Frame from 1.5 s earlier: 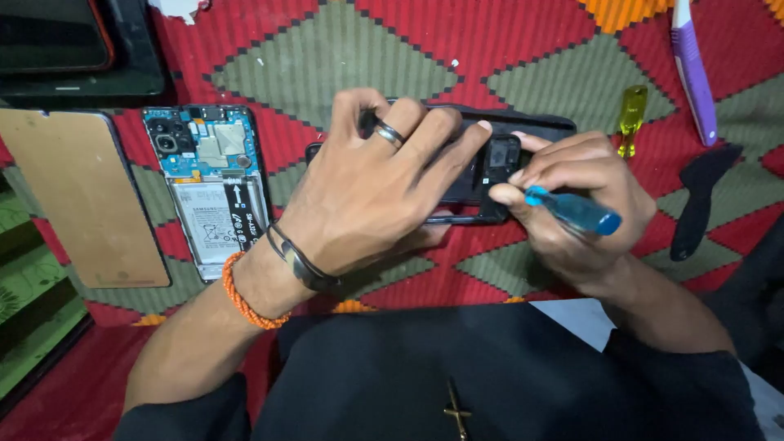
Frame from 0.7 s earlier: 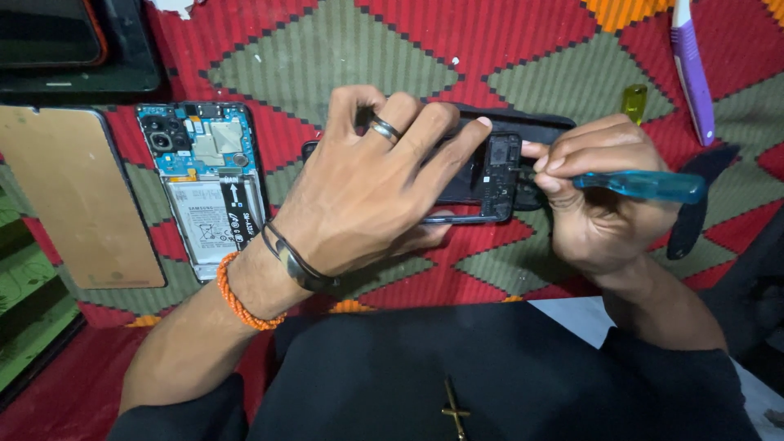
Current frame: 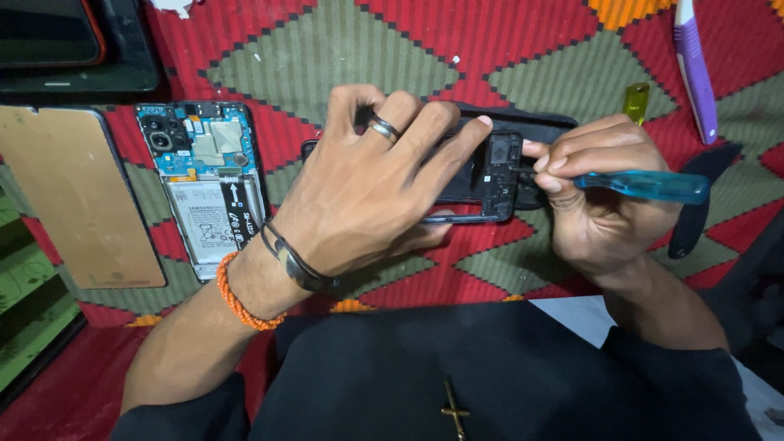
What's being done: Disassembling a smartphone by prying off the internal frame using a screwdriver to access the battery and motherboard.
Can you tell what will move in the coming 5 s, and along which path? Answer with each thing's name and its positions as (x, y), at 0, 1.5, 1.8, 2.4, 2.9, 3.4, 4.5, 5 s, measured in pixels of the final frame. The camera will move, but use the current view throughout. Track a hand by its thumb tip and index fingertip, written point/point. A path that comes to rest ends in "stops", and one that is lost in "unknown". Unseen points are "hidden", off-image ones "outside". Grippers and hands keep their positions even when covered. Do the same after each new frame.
blue-handled screwdriver: (610, 181) (614, 184) (613, 183) (612, 183) (612, 185) (619, 188) (626, 186) (626, 185)
left hand: (442, 223)/(476, 116) (449, 211)/(476, 116) (448, 220)/(476, 117) (448, 217)/(476, 116) (443, 219)/(476, 116) (459, 223)/(482, 116) (449, 230)/(479, 118) (453, 225)/(477, 120)

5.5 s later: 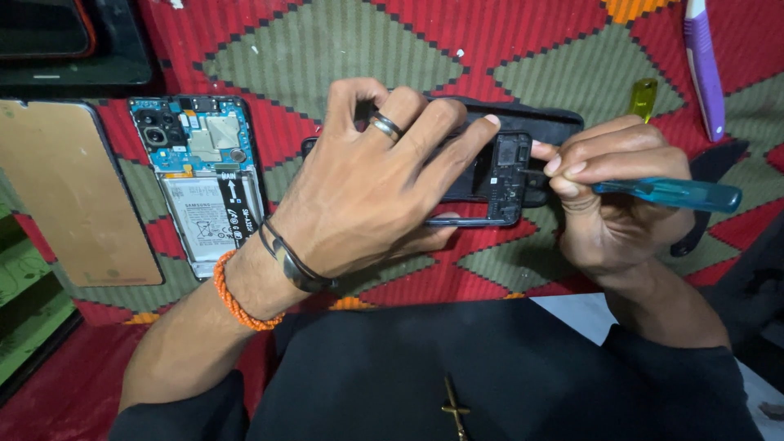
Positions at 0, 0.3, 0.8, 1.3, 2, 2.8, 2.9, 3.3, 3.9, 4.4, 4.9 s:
blue-handled screwdriver: (632, 186) (632, 190) (614, 202) (596, 198) (613, 174) (612, 171) (612, 172) (614, 171) (606, 181) (630, 163) (619, 181)
black phone internal frame: (418, 178) (418, 178) (416, 179) (412, 178) (414, 173) (414, 173) (414, 173) (414, 172) (414, 171) (417, 175) (411, 151)
left hand: (455, 224)/(481, 114) (460, 218)/(484, 116) (476, 215)/(483, 119) (463, 211)/(481, 116) (442, 224)/(477, 115) (446, 198)/(476, 116) (450, 188)/(478, 115) (450, 170)/(476, 114) (463, 209)/(478, 112) (446, 225)/(481, 114) (484, 184)/(477, 72)
right hand: (556, 168)/(576, 169) (558, 172)/(575, 168) (552, 174)/(561, 197) (534, 161)/(546, 177) (548, 160)/(565, 160) (546, 158)/(563, 158) (546, 157)/(564, 157) (548, 155)/(568, 157) (544, 158)/(553, 165) (569, 154)/(581, 152) (553, 166)/(566, 166)

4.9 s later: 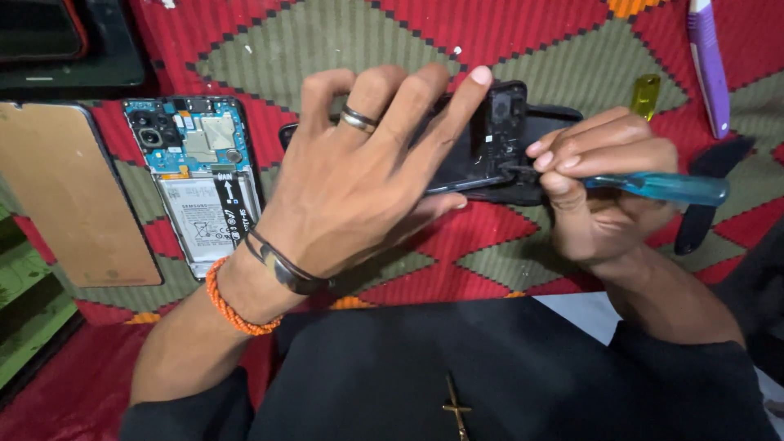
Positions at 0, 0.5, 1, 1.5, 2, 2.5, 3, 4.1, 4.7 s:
blue-handled screwdriver: (620, 181) (583, 183) (580, 183) (567, 194) (575, 187) (574, 184) (574, 184) (566, 196) (627, 184)
left hand: (482, 183)/(474, 70) (469, 182)/(464, 71) (463, 184)/(462, 69) (465, 172)/(464, 72) (466, 153)/(428, 179) (473, 161)/(449, 173) (474, 161)/(446, 175) (467, 158)/(451, 175) (471, 150)/(444, 176)
right hand: (553, 166)/(566, 166) (519, 178)/(531, 175) (515, 180)/(528, 177) (504, 184)/(513, 183) (510, 181)/(521, 179) (509, 177)/(523, 175) (509, 181)/(523, 177) (500, 183)/(514, 187) (558, 179)/(575, 175)

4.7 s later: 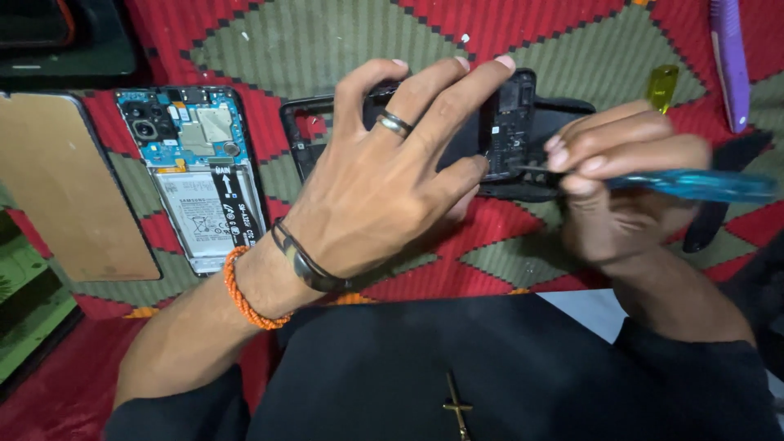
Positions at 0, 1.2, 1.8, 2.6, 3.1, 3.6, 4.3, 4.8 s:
blue-handled screwdriver: (647, 179) (568, 187) (636, 135) (783, 97) (642, 155) (594, 160) (585, 151) (588, 149)
black phone internal frame: (410, 137) (443, 132) (479, 209) (448, 162) stops
left hand: (481, 142)/(453, 169) (511, 210)/(535, 145) (463, 195)/(521, 164) (470, 198)/(483, 87) (478, 196)/(482, 88) (498, 201)/(466, 92) (496, 196)/(467, 100) (485, 196)/(465, 101)
right hand: (572, 173)/(590, 168) (513, 224)/(520, 200) (585, 143)/(587, 97) (759, 127)/(680, 107) (555, 161)/(585, 148) (531, 141)/(560, 137) (524, 134)/(548, 130) (527, 129)/(554, 128)

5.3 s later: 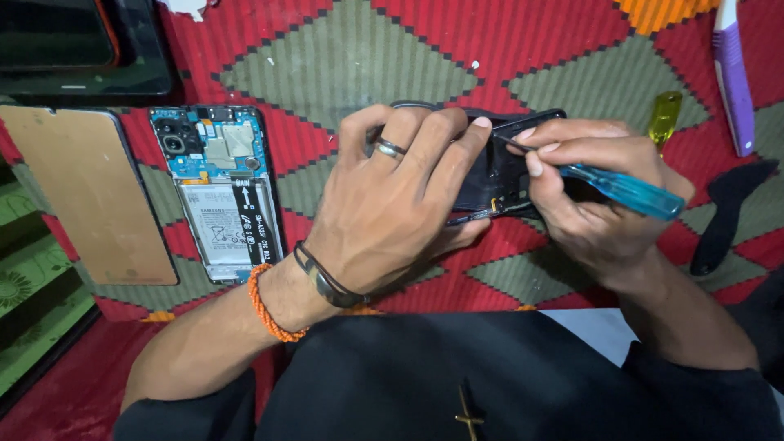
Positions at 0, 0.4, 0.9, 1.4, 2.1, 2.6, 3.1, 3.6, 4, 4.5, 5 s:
blue-handled screwdriver: (588, 175) (593, 171) (563, 178) (598, 200) (584, 249) (583, 242) (581, 243) (571, 241) (654, 229) (638, 215) (642, 175)
left hand: (500, 204)/(475, 121) (497, 207)/(476, 120) (500, 202)/(475, 121) (487, 215)/(472, 122) (487, 212)/(468, 127) (485, 208)/(467, 125) (498, 194)/(465, 129) (485, 199)/(470, 120) (481, 208)/(469, 123) (495, 221)/(496, 118) (495, 212)/(503, 123)
right hand: (528, 149)/(545, 152) (535, 152)/(557, 150) (513, 145)/(524, 149) (529, 178)/(543, 185) (531, 228)/(538, 226) (526, 219)/(538, 223) (524, 221)/(532, 221) (517, 223)/(527, 217) (586, 208)/(597, 212) (573, 192)/(589, 198) (579, 147)/(600, 150)

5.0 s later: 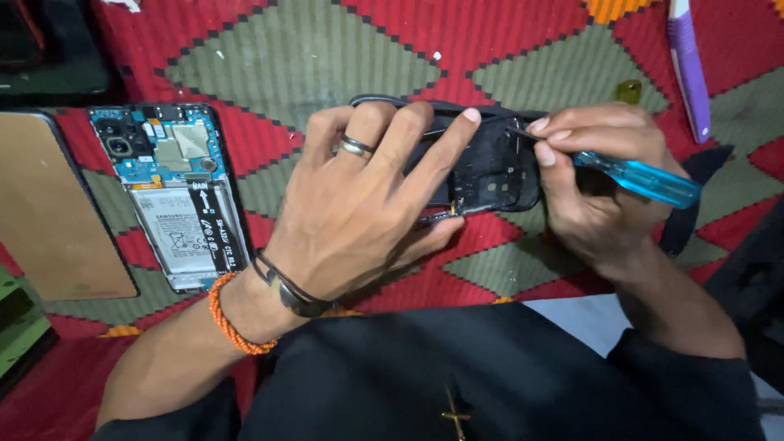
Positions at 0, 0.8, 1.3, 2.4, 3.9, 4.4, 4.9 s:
blue-handled screwdriver: (603, 164) (605, 168) (607, 167) (615, 158) (618, 153) stops
right hand: (543, 138)/(562, 141) (540, 147)/(562, 148) (544, 145)/(563, 148) (557, 130)/(576, 134) stops

